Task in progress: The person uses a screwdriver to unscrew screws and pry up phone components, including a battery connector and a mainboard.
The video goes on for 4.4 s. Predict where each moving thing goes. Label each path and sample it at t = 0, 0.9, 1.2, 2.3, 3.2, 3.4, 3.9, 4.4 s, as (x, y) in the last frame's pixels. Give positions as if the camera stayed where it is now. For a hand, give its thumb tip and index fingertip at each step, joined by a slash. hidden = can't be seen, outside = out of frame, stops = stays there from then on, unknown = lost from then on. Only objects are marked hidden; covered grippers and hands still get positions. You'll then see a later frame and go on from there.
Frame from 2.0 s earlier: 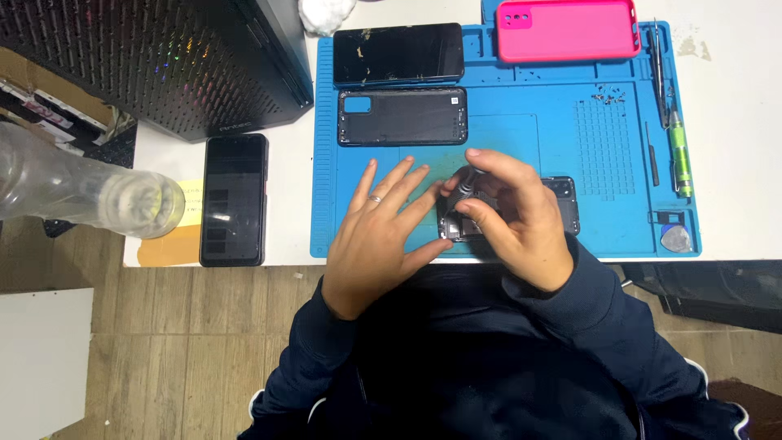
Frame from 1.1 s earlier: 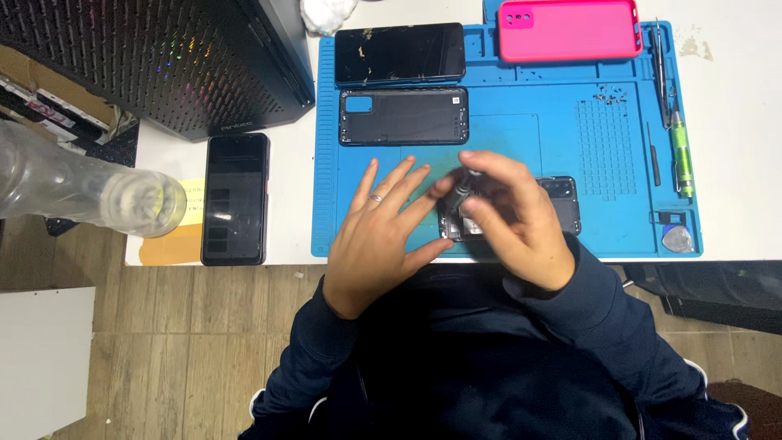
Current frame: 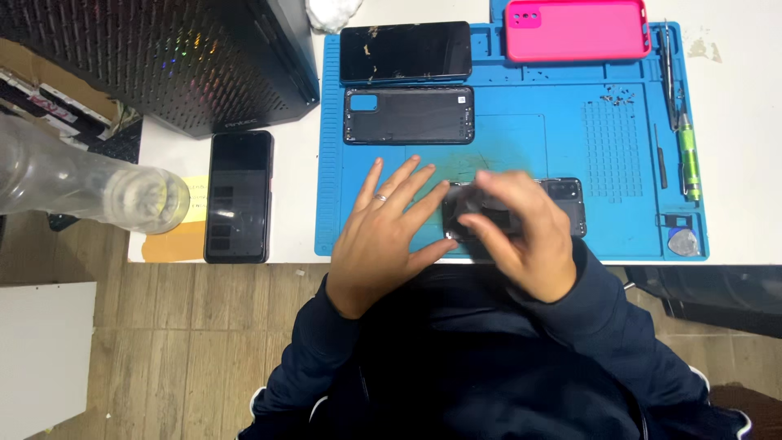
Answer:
black precision screwdriver: (472, 202) (480, 194) (481, 194) (486, 206) (504, 195) (512, 184) (495, 187) (488, 192)
left hand: (458, 242)/(447, 187) (458, 242)/(447, 187) (458, 242)/(447, 187) (438, 224)/(443, 209) (394, 186)/(399, 173) (449, 227)/(434, 177) (461, 243)/(451, 183) (459, 243)/(452, 184)
right hand: (465, 219)/(480, 176) (471, 215)/(500, 174) (470, 214)/(499, 174) (479, 218)/(518, 174) (493, 205)/(542, 160) (506, 191)/(541, 148) (490, 198)/(515, 153) (493, 202)/(501, 160)

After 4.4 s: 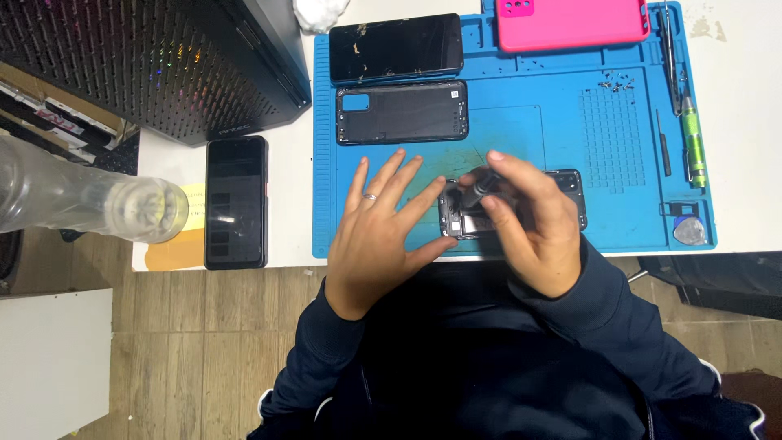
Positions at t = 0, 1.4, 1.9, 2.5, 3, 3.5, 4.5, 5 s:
black precision screwdriver: (480, 188) (468, 185) (467, 178) (467, 181) (468, 181) (468, 183) (472, 182) (466, 189)
right hand: (486, 198)/(491, 155) (472, 207)/(477, 153) (455, 200)/(465, 143) (465, 201)/(467, 151) (458, 199)/(470, 149) (467, 196)/(459, 150) (471, 199)/(482, 142) (478, 202)/(473, 157)

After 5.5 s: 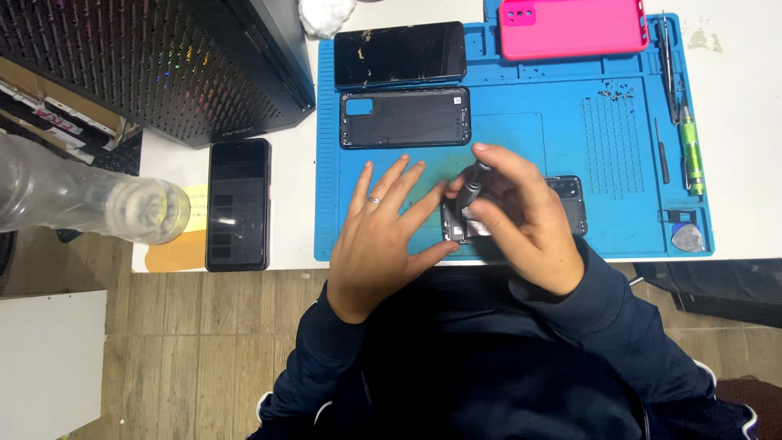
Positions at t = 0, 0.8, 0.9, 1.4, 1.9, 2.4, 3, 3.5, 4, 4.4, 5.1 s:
left hand: (458, 244)/(448, 186) (457, 245)/(447, 187) (457, 244)/(447, 186) (457, 245)/(447, 187) (457, 245)/(447, 187) (458, 246)/(446, 188) (458, 247)/(446, 189) (458, 244)/(446, 188) (457, 245)/(447, 187) (454, 247)/(447, 199) (447, 245)/(451, 222)
right hand: (471, 206)/(473, 150) (455, 217)/(462, 160) (465, 205)/(468, 157) (477, 202)/(470, 161) (467, 203)/(468, 157) (465, 205)/(465, 159) (479, 201)/(471, 160) (467, 204)/(472, 154) (473, 198)/(483, 139) (472, 202)/(484, 143) (476, 196)/(486, 144)

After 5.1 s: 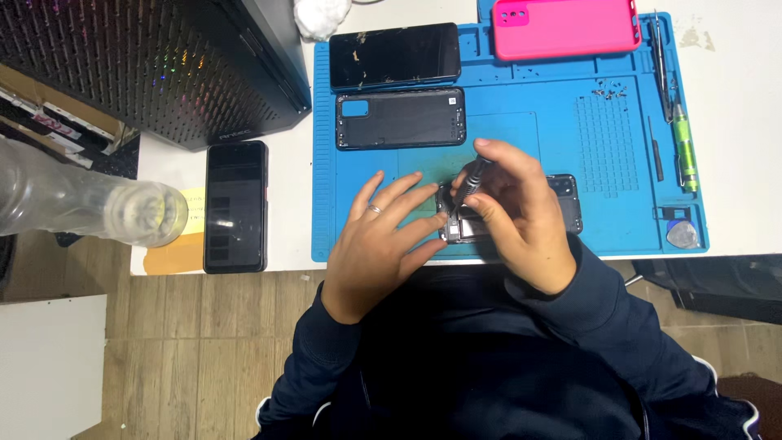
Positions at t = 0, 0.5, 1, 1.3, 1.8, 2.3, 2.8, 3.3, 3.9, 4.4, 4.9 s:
black precision screwdriver: (472, 182) (472, 181) (463, 202) (462, 202) (457, 217) (452, 207) (455, 211) (457, 208) (452, 209) (456, 207) (464, 194)
left hand: (444, 244)/(447, 221) (443, 242)/(446, 220) (440, 243)/(443, 220) (439, 244)/(442, 221) (437, 241)/(435, 228) (426, 230)/(438, 224) (421, 229)/(440, 223) (418, 229)/(438, 224) stops
right hand: (470, 194)/(480, 143) (472, 197)/(482, 143) (462, 220)/(471, 170) (469, 219)/(473, 170) (449, 237)/(446, 190) (453, 221)/(446, 179) (459, 219)/(441, 185) (449, 226)/(450, 180) (450, 228)/(442, 176) (452, 227)/(449, 176) (471, 211)/(477, 155)

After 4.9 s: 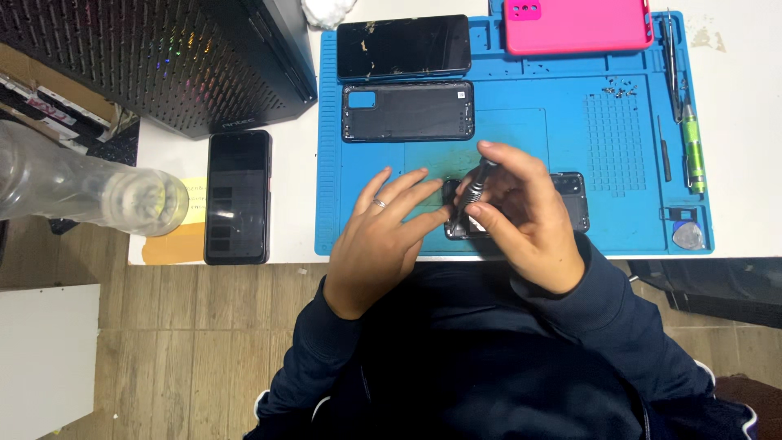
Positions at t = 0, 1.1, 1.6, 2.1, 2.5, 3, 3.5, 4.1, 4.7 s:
black precision screwdriver: (474, 188) (485, 189) (494, 183) (501, 181) (517, 180) (488, 192) (481, 202) (482, 207) (480, 215)
left hand: (421, 224)/(451, 214) (439, 229)/(439, 226) (372, 183)/(375, 184) (383, 177)/(392, 172) (388, 183)/(394, 180) (388, 184)/(392, 183) (389, 184)/(393, 184) (458, 237)/(457, 215) (459, 235)/(455, 218)
right hand: (480, 206)/(489, 149) (479, 207)/(512, 145) (485, 199)/(525, 146) (491, 199)/(534, 144) (506, 195)/(546, 142) (483, 208)/(499, 160) (488, 213)/(484, 169) (468, 225)/(479, 178) (474, 240)/(476, 190)

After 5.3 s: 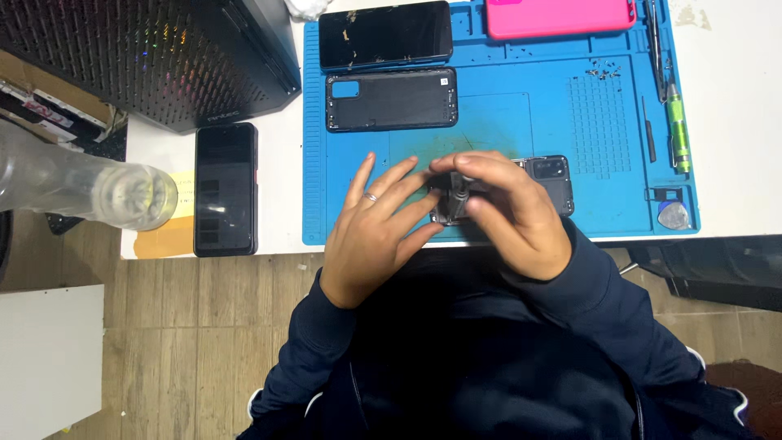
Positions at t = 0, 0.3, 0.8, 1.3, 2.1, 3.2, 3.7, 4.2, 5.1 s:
black precision screwdriver: (458, 193) (461, 195) (464, 191) (467, 191) (472, 191) (485, 162) (485, 162) (476, 161) (470, 274)
right hand: (472, 199)/(458, 166) (471, 203)/(462, 169) (466, 202)/(466, 160) (475, 202)/(470, 164) (467, 201)/(486, 157) (476, 176)/(498, 120) (478, 175)/(497, 121) (471, 175)/(487, 119) (473, 290)/(465, 294)

